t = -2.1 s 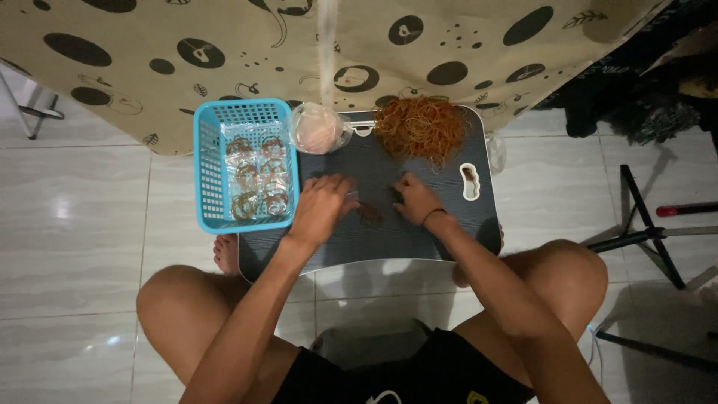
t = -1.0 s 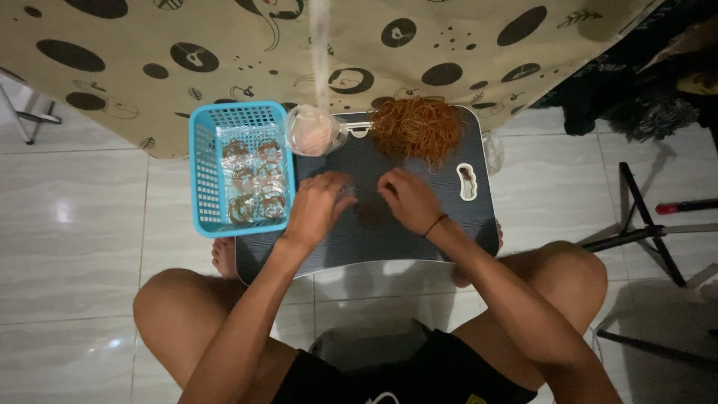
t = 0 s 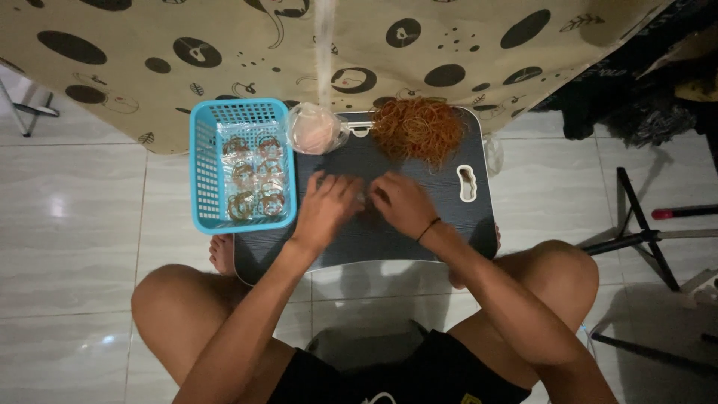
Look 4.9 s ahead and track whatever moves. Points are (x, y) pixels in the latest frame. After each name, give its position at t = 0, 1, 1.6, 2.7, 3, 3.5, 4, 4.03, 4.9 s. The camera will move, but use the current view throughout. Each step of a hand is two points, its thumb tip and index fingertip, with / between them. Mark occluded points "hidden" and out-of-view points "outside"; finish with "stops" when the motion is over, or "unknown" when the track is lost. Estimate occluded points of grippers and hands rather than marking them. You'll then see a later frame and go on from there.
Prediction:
small clear plastic bag: (359, 196) (358, 190) (355, 183) (355, 185) stops
brown rubber band: hidden hidden hidden hidden hidden hidden (368, 206) (368, 206) (398, 183)
left hand: (358, 204)/(360, 186) (362, 198)/(362, 175) (362, 189)/(359, 162) (371, 201)/(358, 166) (361, 189)/(355, 165) (360, 194)/(354, 167) stops
right hand: (375, 195)/(373, 192) (366, 184)/(362, 181) (371, 194)/(363, 185) (369, 191)/(358, 191) (372, 184)/(361, 177) (371, 211)/(375, 208) (369, 206)/(371, 204) (369, 205)/(371, 203) (400, 185)/(401, 177)

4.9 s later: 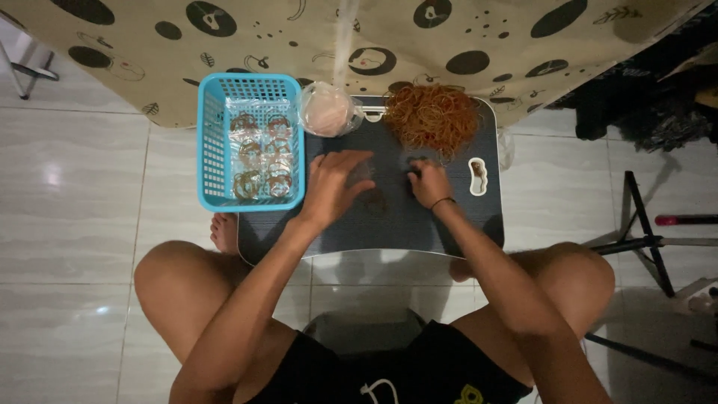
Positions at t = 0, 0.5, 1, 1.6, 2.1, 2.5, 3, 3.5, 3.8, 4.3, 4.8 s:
brown rubber band: (408, 172) (402, 178) (393, 163) (381, 171) (378, 172) (375, 176) (372, 174) hidden hidden hidden hidden
right hand: (410, 174)/(411, 166) (400, 184)/(404, 176) (393, 158)/(393, 157) (386, 172)/(383, 169) (382, 173)/(381, 173) (381, 174)/(378, 166) (378, 171)/(377, 165) (387, 178)/(376, 170) (381, 173)/(374, 162) (382, 173)/(368, 168) (381, 179)/(370, 175)

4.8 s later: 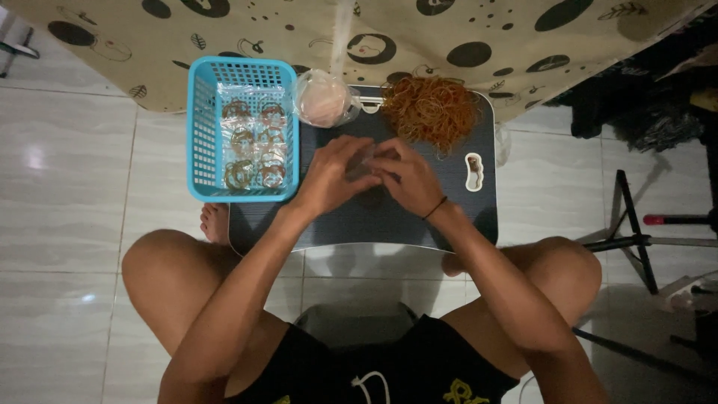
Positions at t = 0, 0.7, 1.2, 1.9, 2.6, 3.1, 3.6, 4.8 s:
brown rubber band: hidden hidden (370, 184) (393, 180) (394, 156) (377, 164) hidden hidden
left hand: (377, 180)/(374, 145) (367, 169)/(362, 146) (363, 173)/(361, 149) (364, 175)/(363, 151) (363, 172)/(362, 148) (369, 179)/(369, 157) (370, 176)/(369, 154) (366, 170)/(363, 146)
right hand: (378, 171)/(366, 167) (371, 197)/(375, 189) (370, 184)/(371, 181) (392, 189)/(395, 171) (395, 154)/(398, 153) (380, 165)/(381, 163) (388, 163)/(368, 161) (393, 174)/(394, 172)

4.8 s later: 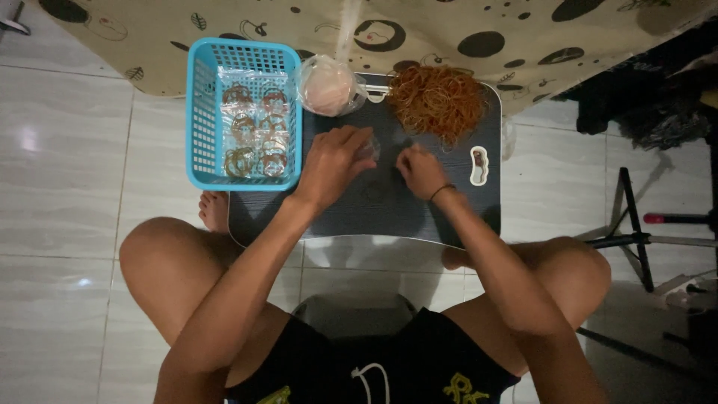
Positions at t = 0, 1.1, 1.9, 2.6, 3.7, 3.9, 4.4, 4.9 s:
brown rubber band: (398, 166) (397, 150) (374, 158) hidden hidden hidden hidden hidden
brown rubber band: (374, 191) (374, 191) hidden hidden (385, 173) (402, 168) (397, 172) (402, 163)
right hand: (398, 166)/(399, 164) (398, 146)/(402, 144) (380, 161)/(371, 161) (393, 159)/(369, 147) (387, 173)/(387, 171) (402, 167)/(405, 161) (399, 181)/(400, 170) (407, 171)/(410, 164)

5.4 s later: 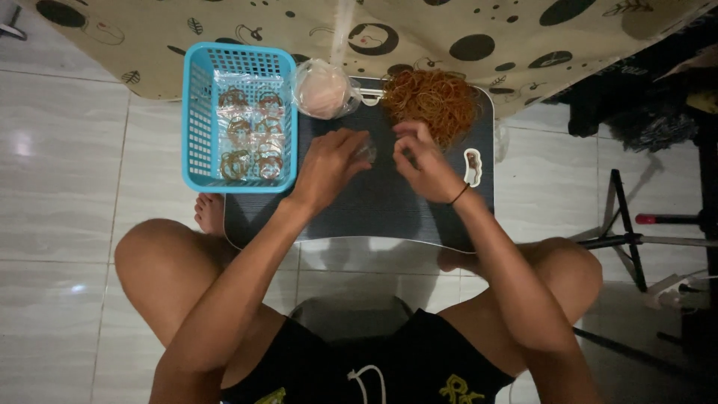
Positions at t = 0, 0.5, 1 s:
brown rubber band: (395, 156) (386, 165) (377, 157)
right hand: (396, 155)/(399, 156) (388, 169)/(389, 168) (381, 158)/(383, 155)

